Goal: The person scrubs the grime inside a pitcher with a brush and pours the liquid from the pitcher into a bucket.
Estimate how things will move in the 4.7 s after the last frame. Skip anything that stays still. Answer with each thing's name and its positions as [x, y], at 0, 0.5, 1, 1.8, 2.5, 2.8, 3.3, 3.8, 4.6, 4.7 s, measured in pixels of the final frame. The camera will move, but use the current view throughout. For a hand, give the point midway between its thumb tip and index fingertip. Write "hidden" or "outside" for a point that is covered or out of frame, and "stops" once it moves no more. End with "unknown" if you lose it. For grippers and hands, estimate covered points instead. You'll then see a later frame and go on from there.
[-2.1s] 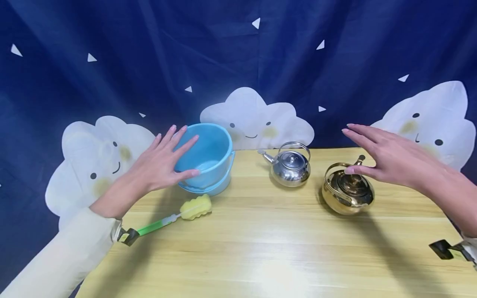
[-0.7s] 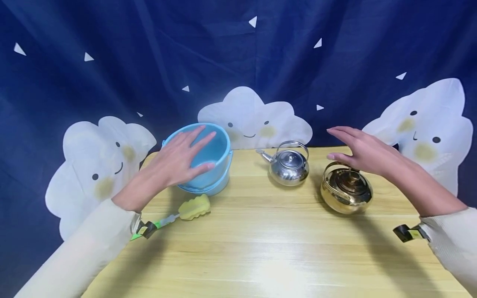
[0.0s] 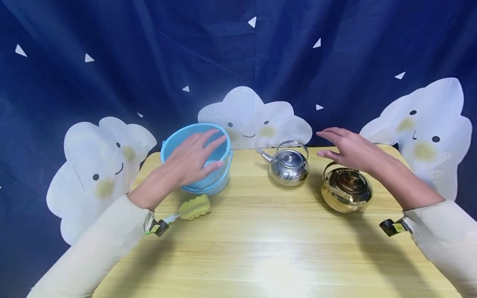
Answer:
left hand: [223, 149] [232, 151] [239, 153] [250, 157] [261, 160] [267, 160] [278, 161] [284, 160] [289, 157] [290, 157]
right hand: [318, 144] [313, 145] [312, 145] [307, 146] [304, 147] stops

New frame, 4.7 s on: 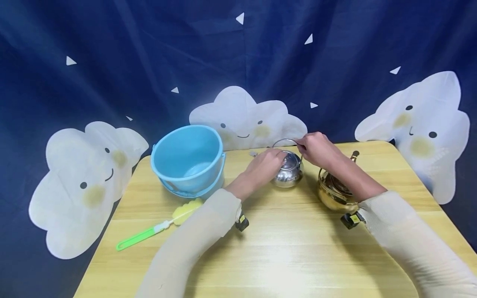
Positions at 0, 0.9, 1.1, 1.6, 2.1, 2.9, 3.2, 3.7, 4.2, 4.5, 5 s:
silver teapot: [285, 170] [283, 172] [283, 175] [280, 181] [276, 188] [273, 200] [272, 203] [272, 207] stops
silver teapot lid: [286, 160] [284, 163] [283, 165] [280, 170] [276, 177] [272, 189] [272, 192] [272, 197] stops
left hand: [284, 157] [278, 162] [277, 163] [275, 170] [272, 179] [268, 189] [267, 191] [266, 196] stops
right hand: [297, 144] [299, 151] [299, 153] [294, 157] [287, 161] [284, 171] [283, 173] [282, 177] [283, 180] stops

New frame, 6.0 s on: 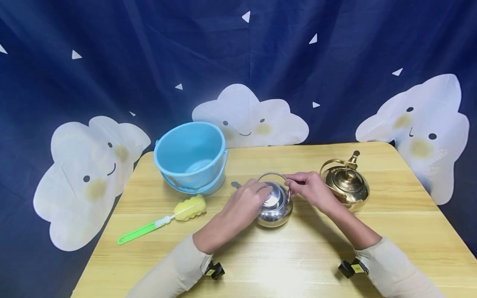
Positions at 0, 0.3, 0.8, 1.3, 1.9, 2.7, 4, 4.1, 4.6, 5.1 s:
silver teapot lid: [270, 195] [269, 195] [264, 194] [254, 193] [239, 196] [228, 204] [230, 208] stops
left hand: [266, 191] [266, 192] [261, 191] [252, 191] [237, 194] [227, 202] [230, 207] stops

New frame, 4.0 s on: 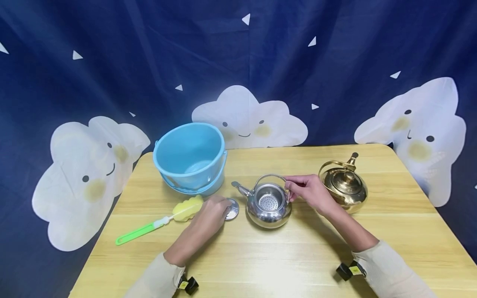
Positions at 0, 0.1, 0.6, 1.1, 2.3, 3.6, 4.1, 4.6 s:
left hand: [228, 208] [229, 208] [228, 209] [230, 208] [264, 209] [271, 215] [273, 213] [275, 214]

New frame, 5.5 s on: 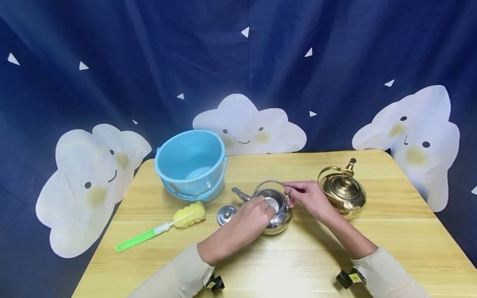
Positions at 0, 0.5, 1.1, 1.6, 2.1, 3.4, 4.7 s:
metal tea strainer: [271, 203] [271, 201] [270, 198] [271, 197] [266, 195] [241, 194] [217, 217]
left hand: [269, 211] [271, 211] [271, 209] [270, 208] [265, 206] [242, 205] [218, 231]

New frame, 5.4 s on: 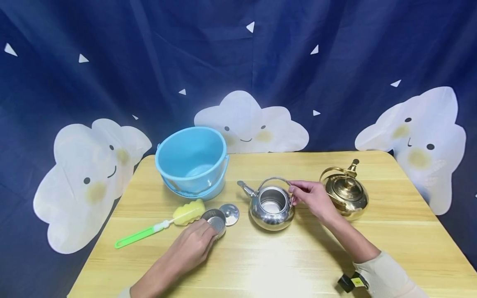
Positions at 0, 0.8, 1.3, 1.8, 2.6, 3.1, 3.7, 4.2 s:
left hand: [215, 237] [217, 239] [217, 242] [217, 244] [216, 247] [217, 245] [213, 241] [192, 229]

